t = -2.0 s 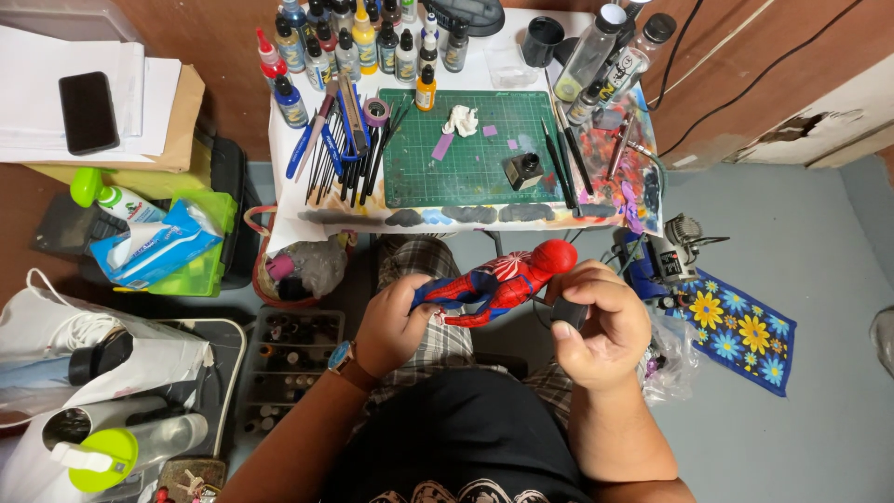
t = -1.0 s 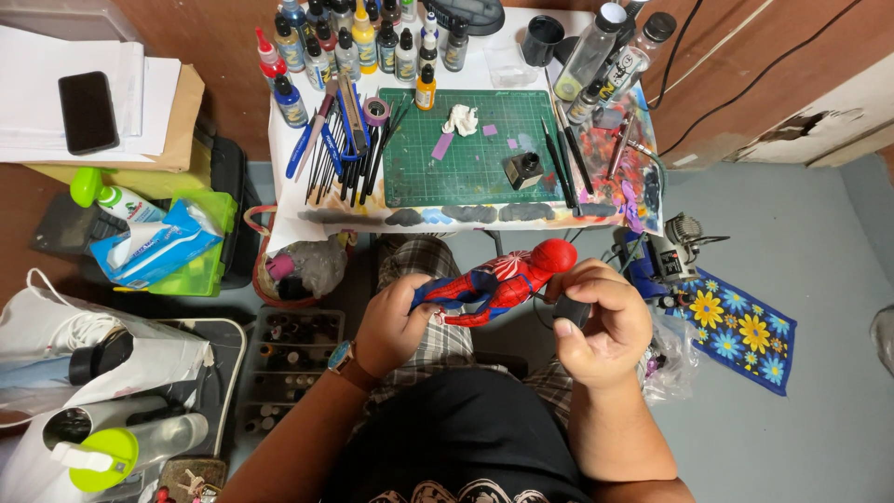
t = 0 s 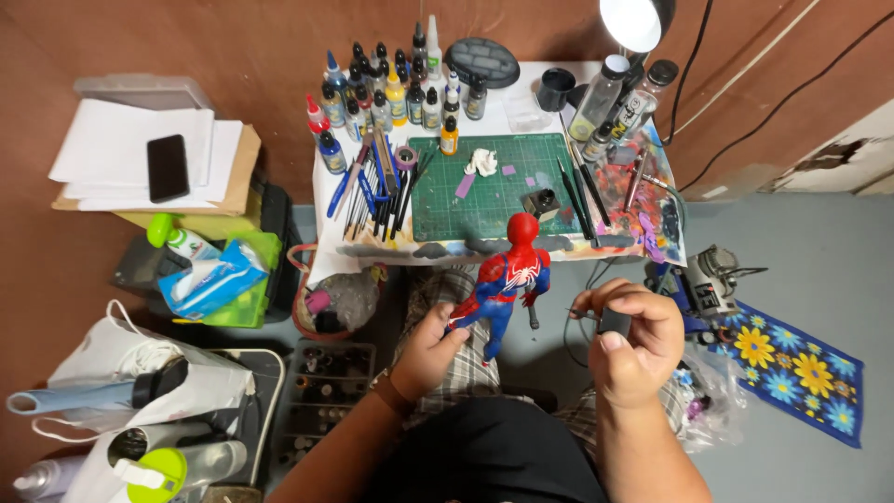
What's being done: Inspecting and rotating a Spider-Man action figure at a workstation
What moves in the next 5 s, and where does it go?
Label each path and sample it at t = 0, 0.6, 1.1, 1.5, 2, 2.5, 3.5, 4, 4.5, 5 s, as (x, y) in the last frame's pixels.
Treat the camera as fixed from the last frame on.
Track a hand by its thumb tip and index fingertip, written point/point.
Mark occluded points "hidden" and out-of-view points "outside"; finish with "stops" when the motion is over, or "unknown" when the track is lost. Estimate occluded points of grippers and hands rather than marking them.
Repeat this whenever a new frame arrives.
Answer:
Spider-Man action figure: (504, 284) (517, 274) (522, 301) (525, 306) (527, 313) (527, 312) (527, 312) (524, 310) (512, 304) (511, 303)
black bottle cap with applicator brush: (613, 323) (629, 322) (636, 350) (627, 363) (607, 364) (602, 363) (603, 365) (611, 364) (610, 374) (603, 372)
left hand: (464, 327)/(466, 309) (473, 322)/(478, 303) (468, 322)/(463, 299) (466, 324)/(464, 301) (463, 325)/(459, 302) (461, 325)/(456, 302) (463, 326)/(457, 302) (466, 323)/(455, 300) (438, 319)/(429, 290) (434, 315)/(427, 288)
right hand: (604, 334)/(617, 311) (624, 334)/(635, 310) (632, 359)/(639, 333) (620, 375)/(629, 347) (596, 375)/(613, 349) (589, 371)/(607, 347) (591, 371)/(610, 350) (596, 372)/(612, 347) (590, 383)/(605, 355) (587, 381)/(601, 354)

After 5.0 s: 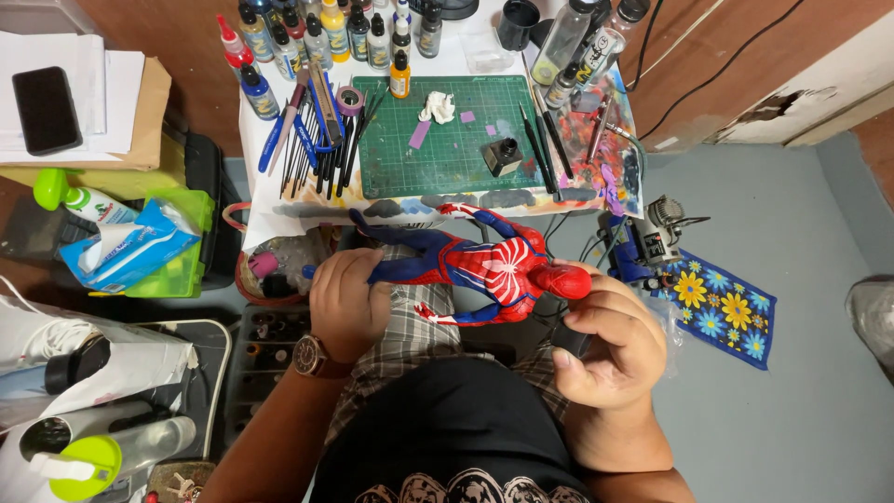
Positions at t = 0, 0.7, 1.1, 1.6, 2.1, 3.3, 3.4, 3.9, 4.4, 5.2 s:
Spider-Man action figure: (471, 264) (473, 265) (472, 266) (473, 267) (474, 268) (469, 257) (470, 258) (476, 248) (488, 272) (491, 278)
black bottle cap with applicator brush: (570, 338) (573, 337) (572, 337) (574, 336) (575, 335) (589, 316) (588, 319) (585, 317) (574, 323) (557, 327)
left hand: (388, 281)/(379, 251) (392, 285)/(382, 253) (391, 285)/(381, 252) (394, 287)/(381, 254) (393, 287)/(382, 253) (413, 280)/(400, 260) (417, 282)/(414, 267) (432, 289)/(432, 269) (435, 302)/(439, 280) (436, 303)/(435, 278)
right hand: (553, 349)/(567, 319) (554, 347)/(570, 318) (554, 351)/(569, 320) (552, 347)/(568, 318) (551, 344)/(569, 315) (573, 330)/(587, 300) (574, 333)/(588, 302) (572, 330)/(588, 302) (558, 335)/(579, 305) (538, 337)/(561, 309)

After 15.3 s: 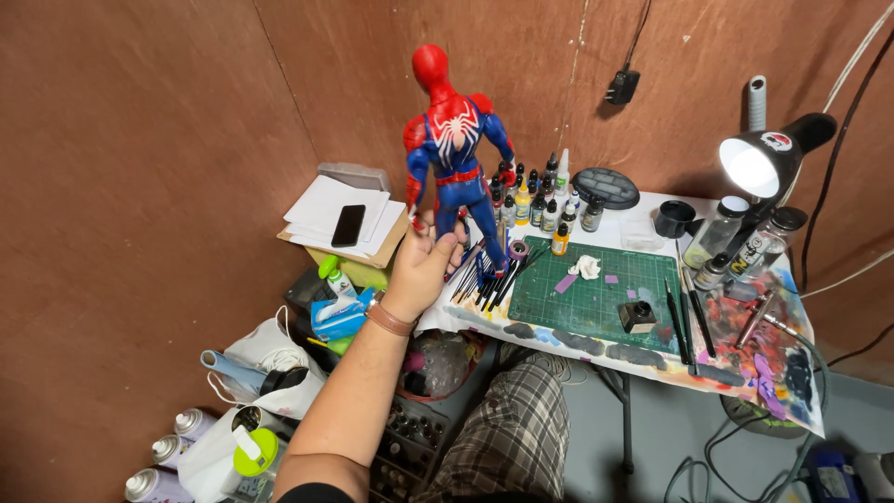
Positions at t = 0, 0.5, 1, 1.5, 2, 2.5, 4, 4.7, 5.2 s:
Spider-Man action figure: (457, 165) (437, 164) (442, 182) (437, 278) (452, 307) (470, 279) (554, 275) (678, 341) (701, 361)
black bottle cap with applicator brush: hidden hidden outside (730, 427) (665, 305) (642, 309) (647, 303) stops
left hand: (450, 232)/(453, 220) (440, 231)/(457, 232) (450, 250)/(460, 244) (454, 316)/(470, 317) (442, 345)/(447, 340) (447, 333)/(451, 327) (518, 343)/(509, 341) (607, 406)/(599, 392) (625, 416)/(612, 400)

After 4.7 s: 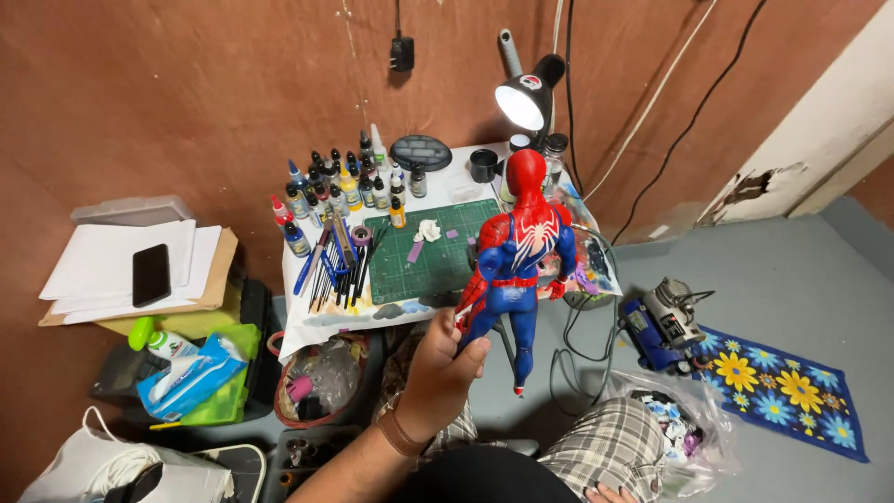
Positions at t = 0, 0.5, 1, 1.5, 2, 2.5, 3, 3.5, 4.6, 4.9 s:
Spider-Man action figure: (517, 265) (537, 274) (536, 271) (538, 268) (541, 271) (531, 265) (526, 264) (533, 272) (518, 278) (531, 286)
left hand: (484, 343)/(474, 334) (500, 345)/(486, 336) (503, 343)/(488, 337) (503, 339)/(492, 329) (502, 338)/(490, 331) (499, 338)/(491, 334) (500, 337)/(494, 340) (504, 342)/(496, 340) (496, 337)/(498, 333) (496, 344)/(486, 333)

